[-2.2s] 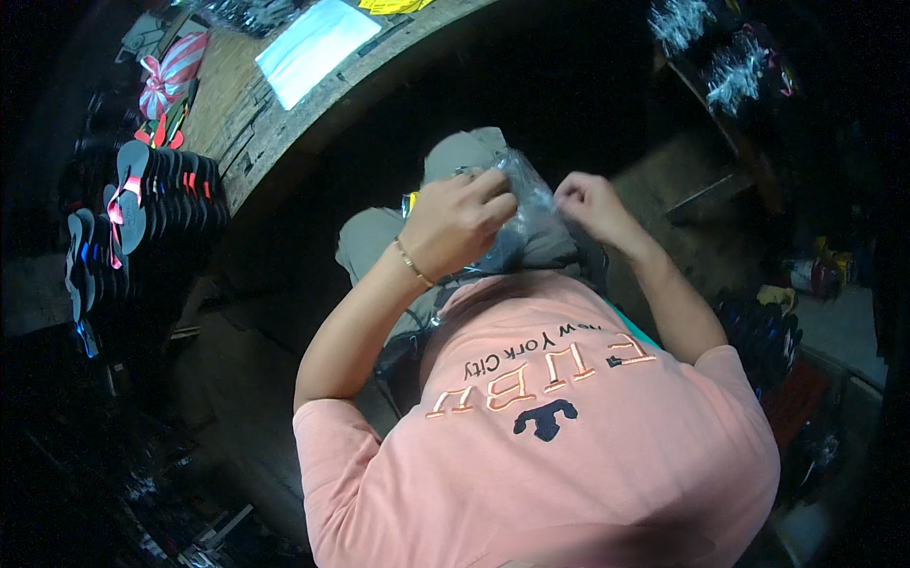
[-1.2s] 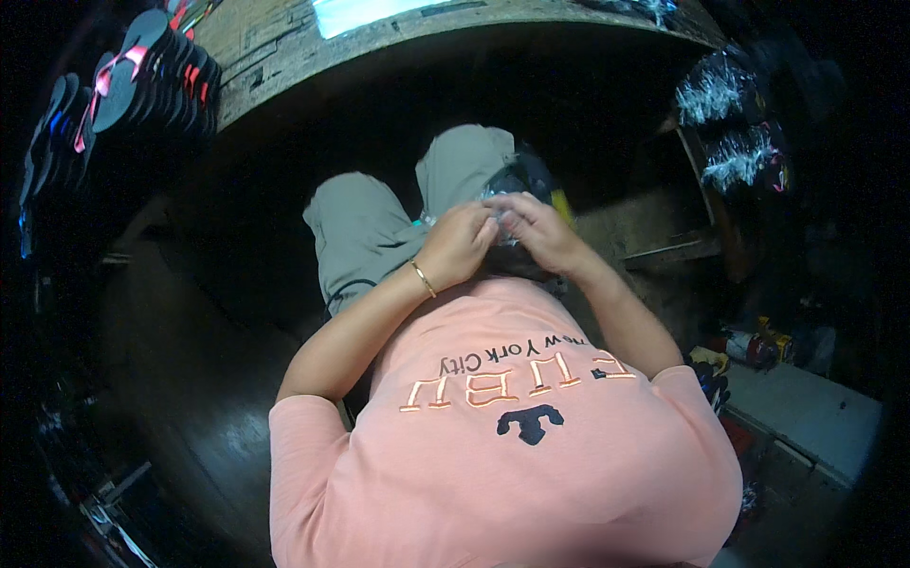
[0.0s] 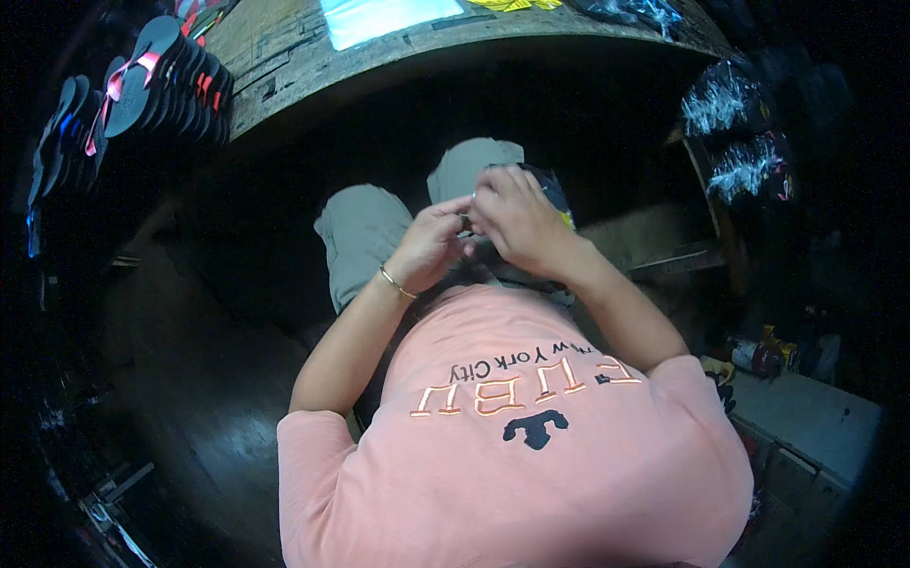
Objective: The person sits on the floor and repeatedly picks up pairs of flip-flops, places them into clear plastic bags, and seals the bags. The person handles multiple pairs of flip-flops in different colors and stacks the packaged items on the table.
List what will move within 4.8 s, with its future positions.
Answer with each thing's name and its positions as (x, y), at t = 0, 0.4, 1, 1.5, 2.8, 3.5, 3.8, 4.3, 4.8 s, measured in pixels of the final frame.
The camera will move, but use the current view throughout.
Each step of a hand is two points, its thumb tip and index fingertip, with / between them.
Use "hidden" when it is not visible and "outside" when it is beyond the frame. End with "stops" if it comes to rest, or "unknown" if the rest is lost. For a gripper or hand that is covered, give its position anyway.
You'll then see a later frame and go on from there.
bagged black flip-flops with yellow tag: (537, 206) (518, 213) (514, 210) (560, 142) outside stops
clear plastic bag: hidden hidden hidden hidden (495, 37) (443, 196) (428, 203) (387, 188) (367, 205)
left hand: (467, 210)/(476, 216) (443, 211)/(450, 220) (462, 226)/(465, 232) (515, 149)/(528, 145) (475, 97)/(461, 73) (423, 168)/(418, 177) (406, 163)/(390, 184) (334, 134)/(342, 140) (379, 360)/(376, 370)
right hand: (480, 216)/(480, 203) (468, 222)/(466, 212) (473, 232)/(473, 218) (529, 222)/(543, 198) (502, 76)/(500, 64) (474, 171)/(486, 123) (450, 180)/(449, 170) (468, 253)/(444, 207) (405, 162)/(408, 162)

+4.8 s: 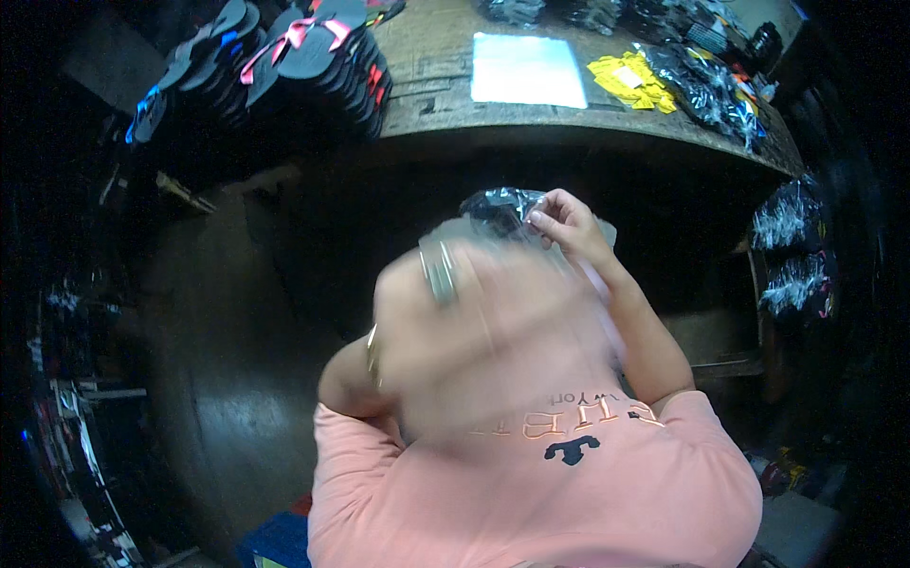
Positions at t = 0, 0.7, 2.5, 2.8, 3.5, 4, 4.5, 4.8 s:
black flip-flops with pink straps: (301, 40) (301, 40) (301, 40) (301, 40) (301, 40) (301, 40) (301, 40) (556, 253)
clear plastic bag: (519, 234) (512, 204) (543, 171) (560, 127) (574, 144) (579, 172) (564, 245) (560, 247)
left hand: (554, 331)/(582, 322) (456, 184)/(470, 200) (487, 161)/(482, 157) (495, 121)/(501, 132) (524, 161)/(523, 169) (519, 212)/(514, 213) (508, 321)/(504, 314) (511, 240)/(508, 252)
right hand: (533, 212)/(534, 213) (499, 185)/(518, 198) (604, 185)/(605, 182) (578, 189)/(590, 210) (579, 207)/(583, 206) (591, 218)/(585, 215) (606, 312)/(601, 303) (607, 283)/(595, 282)

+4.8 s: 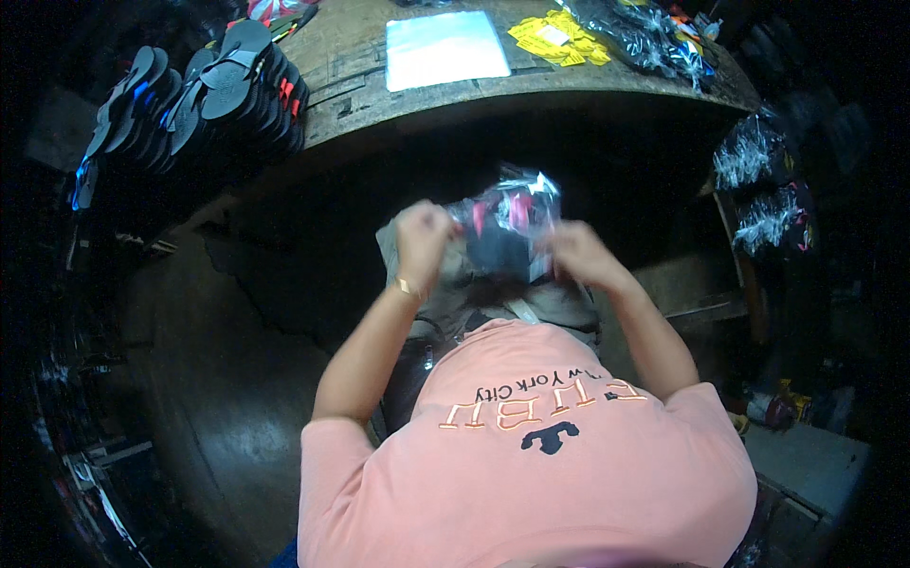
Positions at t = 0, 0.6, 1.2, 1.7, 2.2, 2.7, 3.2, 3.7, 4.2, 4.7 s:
black flip-flops with pink straps: (503, 230) (489, 217) (488, 221) (482, 221) (476, 245) (486, 235) (481, 233) (504, 249) stops
clear plastic bag: (505, 224) (501, 225) (496, 229) (504, 222) (491, 249) (502, 240) (492, 234) (513, 249) (520, 250) (522, 254)
yellow paper tag: hidden hidden hidden hidden hidden hidden (607, 238) (605, 261) (529, 243) (508, 247)
left hand: (451, 227)/(450, 240) (577, 290)/(565, 290) (559, 272)/(548, 271) (556, 262)/(546, 257) (579, 287)/(573, 285) (588, 282)/(577, 294) (572, 249)/(568, 260) (588, 287)/(581, 286) (603, 315)/(597, 304) (585, 567)/(597, 546)
right hand: (561, 252)/(549, 253) (530, 268)/(522, 248) (531, 270)/(525, 259) (516, 227)/(521, 214) (527, 287)/(511, 261) (560, 84)/(567, 59) (631, 233)/(610, 216) (564, 283)/(563, 257) (554, 244)/(550, 209) (596, 287)/(582, 264)

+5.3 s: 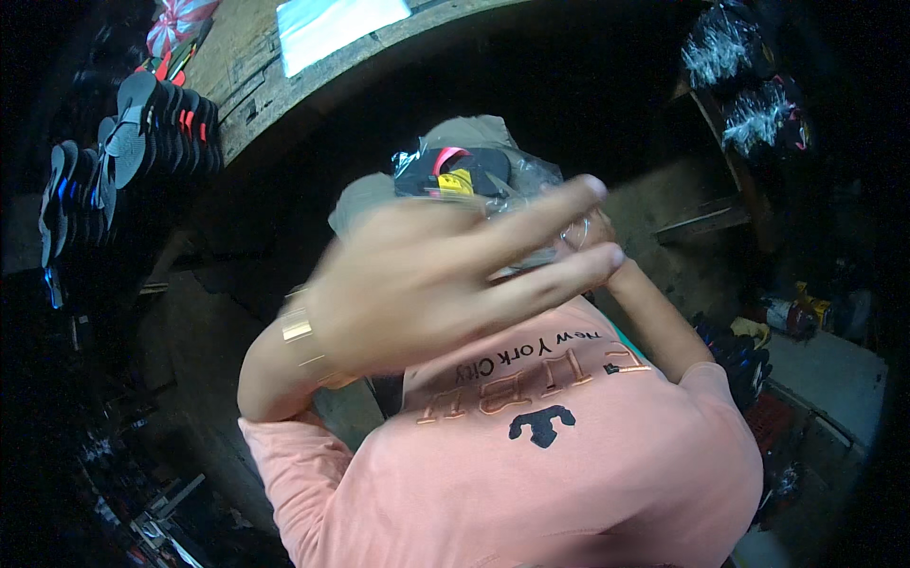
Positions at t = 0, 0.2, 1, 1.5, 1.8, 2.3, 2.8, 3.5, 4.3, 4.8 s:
black flip-flops with pink straps: (448, 175) (447, 185) (462, 180) (531, 166) (543, 199) (535, 190) (525, 185) (512, 182) (520, 195) (523, 197)
clear plastic bag: (473, 180) (468, 183) (469, 178) (531, 170) (543, 202) (535, 193) (524, 190) (516, 184) (518, 197) (519, 200)
yellow paper tag: (455, 183) (456, 190) (463, 180) (535, 149) (583, 223) (571, 217) hidden hidden (558, 229) (569, 231)
left hand: (499, 295)/(571, 272) (521, 242)/(554, 234) (441, 162)/(441, 185) (521, 244)/(531, 211) (481, 230)/(488, 233) (501, 229)/(495, 215) (502, 223)/(506, 228) (445, 208)/(457, 204) (442, 205)/(449, 220) (446, 226)/(452, 226)
right hand: (559, 232)/(538, 203) (547, 239)/(532, 221) (543, 148)/(539, 134) (523, 218)/(513, 211) (494, 221)/(499, 212) (516, 227)/(513, 218) (512, 225)/(501, 200) (466, 219)/(467, 209) (455, 223)/(453, 210) (455, 220)/(454, 208)

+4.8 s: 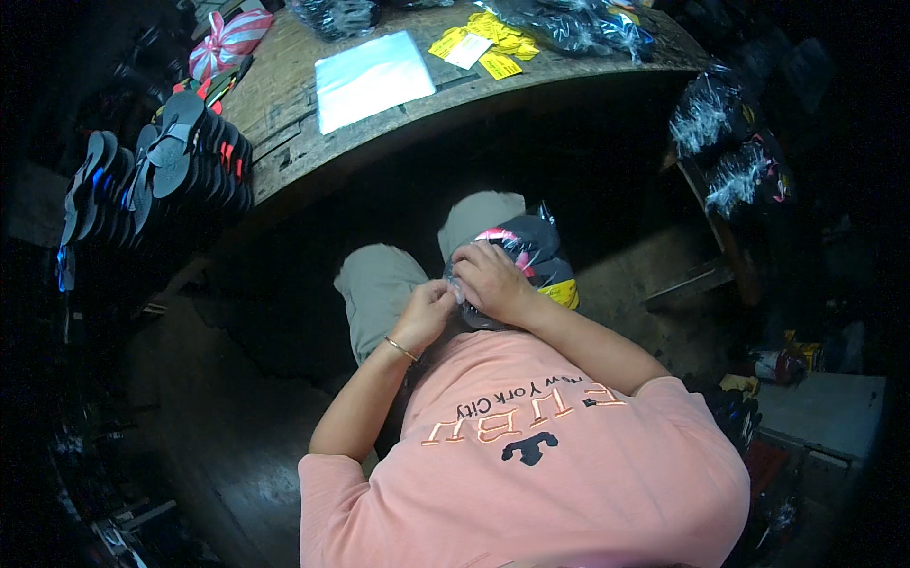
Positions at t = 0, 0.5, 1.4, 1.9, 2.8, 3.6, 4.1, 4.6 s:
black flip-flops with pink straps: (520, 266) (518, 268) (517, 271) (522, 267) (586, 6) outside stops
clear plastic bag: (518, 268) (515, 270) (516, 272) (521, 269) (585, 9) outside stops
yellow paper tag: (560, 294) (555, 293) (557, 289) (570, 287) hidden outside stops
pile of yellow tags: (483, 38) (483, 38) (483, 38) (483, 38) (483, 38) (494, 26) (461, 39) (446, 43)
left hand: (451, 289)/(456, 289) (441, 283)/(448, 284) (452, 288)/(457, 300) (449, 284)/(454, 289) (560, 1)/outside (496, 54)/(480, 32) (510, 43)/(500, 30) (440, 26)/(426, 18)
right hand: (460, 284)/(460, 272) (462, 290)/(461, 276) (462, 298)/(460, 286) (464, 294)/(458, 281) (614, 196)/(625, 179) (523, 36)/(547, 21) (504, 46)/(519, 36) (480, 47)/(498, 40)

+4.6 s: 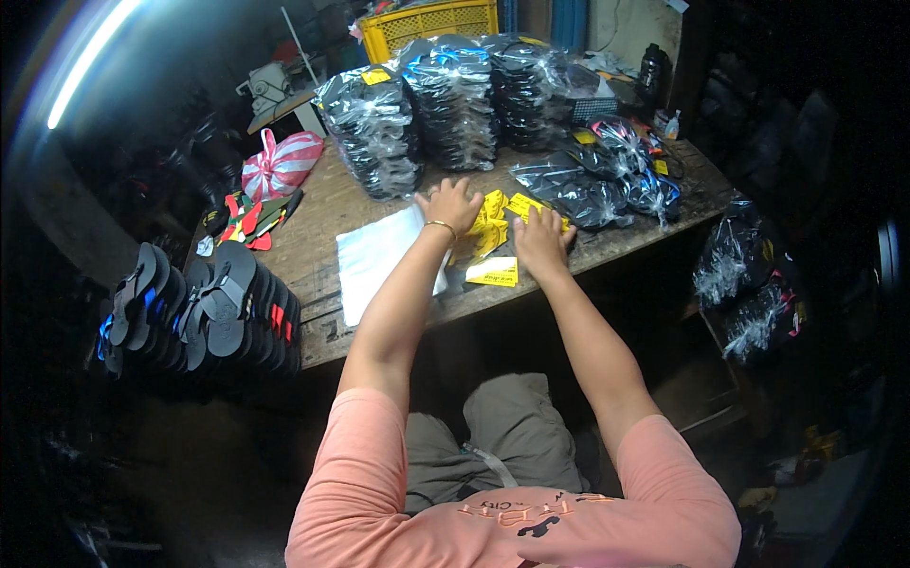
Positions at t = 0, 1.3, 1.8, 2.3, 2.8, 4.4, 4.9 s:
pile of yellow tags: (485, 224) (462, 232) (462, 232) (462, 232) (443, 223) (452, 225) (452, 225)
yellow paper tag: hidden (526, 198) (541, 251) hidden hidden hidden hidden
clear plastic bag: hidden hidden hidden hidden (366, 270) (404, 465) (402, 480)
left hand: (480, 199)/(467, 185) (418, 286)/(395, 265) (465, 302)/(450, 272) (464, 282)/(451, 249) (404, 285)/(386, 266) (379, 445)/(378, 441) (348, 446)/(358, 448)
right hand: (517, 223)/(534, 212) (527, 191)/(542, 187) (542, 275)/(555, 249) (546, 223)/(545, 208) (441, 232)/(455, 205) (430, 443)/(418, 422) (367, 435)/(381, 441)

